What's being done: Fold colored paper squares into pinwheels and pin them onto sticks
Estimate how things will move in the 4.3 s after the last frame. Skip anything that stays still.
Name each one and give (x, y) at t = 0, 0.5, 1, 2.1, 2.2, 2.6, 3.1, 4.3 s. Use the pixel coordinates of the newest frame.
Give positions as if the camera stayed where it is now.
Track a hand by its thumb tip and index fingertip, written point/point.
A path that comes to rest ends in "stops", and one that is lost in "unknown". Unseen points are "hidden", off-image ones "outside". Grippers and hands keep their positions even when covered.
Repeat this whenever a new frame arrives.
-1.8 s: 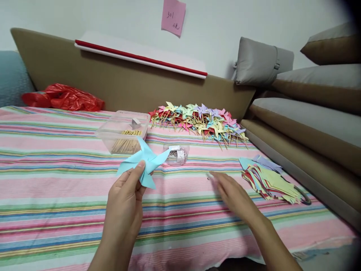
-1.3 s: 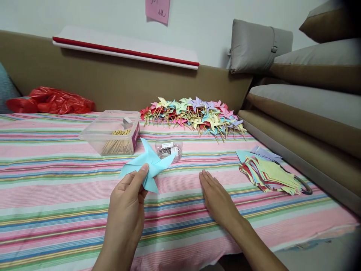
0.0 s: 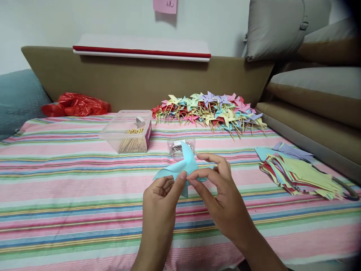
light blue paper pinwheel: (184, 168) (185, 168) (187, 167) (196, 175) (196, 180) (202, 202) (202, 208) (198, 197)
small metal pin: (187, 178) (189, 178) (191, 177) (198, 179) hidden hidden hidden hidden
left hand: (191, 174)/(187, 182) (191, 173)/(186, 186) (191, 175)/(186, 192) (191, 183)/(196, 178) (191, 185)/(197, 180) (192, 202)/(204, 194) (194, 210)/(204, 199) (186, 190)/(198, 185)
right hand: (195, 179)/(188, 182) (194, 178)/(191, 181) (196, 176)/(194, 179) (199, 179)/(196, 178) (201, 181)/(199, 180) (208, 192)/(206, 189) (210, 191)/(205, 194) (209, 187)/(202, 187)

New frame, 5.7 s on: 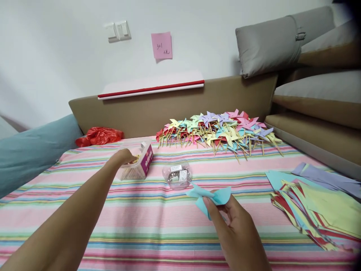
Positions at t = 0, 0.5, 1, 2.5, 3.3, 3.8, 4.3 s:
light blue paper pinwheel: (209, 198) (217, 194) (213, 198) (158, 243) (162, 243) (164, 236) outside
thin wooden stick: hidden hidden (139, 137) (176, 221) (164, 228) (171, 226) (159, 253)
right hand: (206, 197)/(202, 199) (212, 195)/(206, 200) (206, 195)/(201, 194) (172, 229)/(165, 231) (172, 230)/(166, 233) (175, 228)/(174, 214) (168, 269)/(158, 267)

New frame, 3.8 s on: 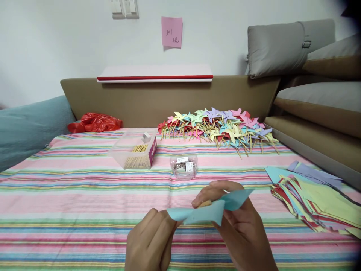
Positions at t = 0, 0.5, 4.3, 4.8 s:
light blue paper pinwheel: (210, 211) (210, 242) (209, 117) (209, 117)
thin wooden stick: (200, 206) (195, 229) hidden hidden
left hand: (169, 222)/(182, 223) (158, 228)/(172, 222) (185, 217)/(181, 222) (188, 218)/(182, 217)
right hand: (213, 206)/(212, 192) (217, 240)/(214, 236) unknown

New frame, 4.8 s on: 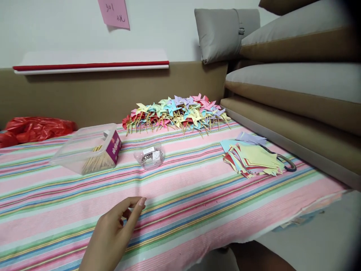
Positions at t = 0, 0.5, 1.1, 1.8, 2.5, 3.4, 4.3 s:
pale yellow paper square: (258, 157) (258, 157) (258, 157) (257, 151) (239, 139) (105, 213) (113, 193)
left hand: (146, 205)/(145, 207) (146, 207)/(145, 203) (142, 207)/(144, 201) (150, 204)/(150, 204) (151, 202)/(154, 205) (133, 193)/(146, 195) (128, 192)/(130, 176)

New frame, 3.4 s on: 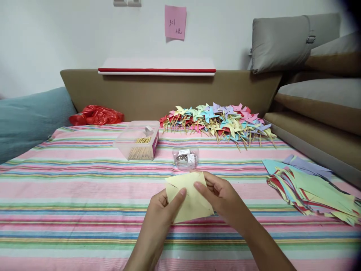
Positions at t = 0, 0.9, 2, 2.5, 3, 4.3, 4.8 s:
pale yellow paper square: (189, 196) (185, 181) (189, 184) (193, 189) (199, 196) (182, 182) (180, 181)
left hand: (187, 186)/(192, 191) (183, 183)/(178, 168) (195, 189)/(194, 193) (194, 192)/(180, 171) (197, 196)/(182, 172) (178, 181)/(181, 188) (179, 181)/(180, 189)
right hand: (195, 181)/(189, 181) (196, 194)/(192, 195) (195, 189)/(197, 197) (210, 177)/(202, 176) (198, 194)/(192, 193) (208, 186)/(212, 166) (194, 202)/(188, 203)

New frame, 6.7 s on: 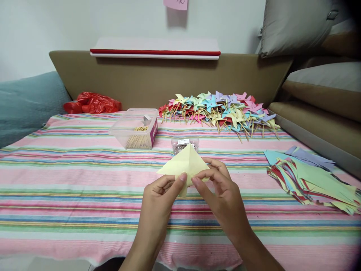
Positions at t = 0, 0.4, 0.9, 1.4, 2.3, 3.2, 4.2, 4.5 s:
pale yellow paper square: (185, 169) (186, 169) (185, 168) (185, 168) (197, 173) (189, 172) (184, 171) (187, 172)
left hand: (187, 174)/(188, 184) (187, 176)/(190, 183) (185, 175)/(189, 181) (186, 176)/(189, 184) (191, 177)/(196, 177) (186, 175)/(189, 177) (184, 173)/(183, 187) (185, 174)/(185, 186)
right hand: (195, 179)/(195, 182) (195, 179)/(196, 183) (193, 180)/(195, 185) (192, 181)/(195, 187) (198, 176)/(192, 170) (199, 172)/(192, 171) (196, 182)/(196, 183) (197, 180)/(196, 184)

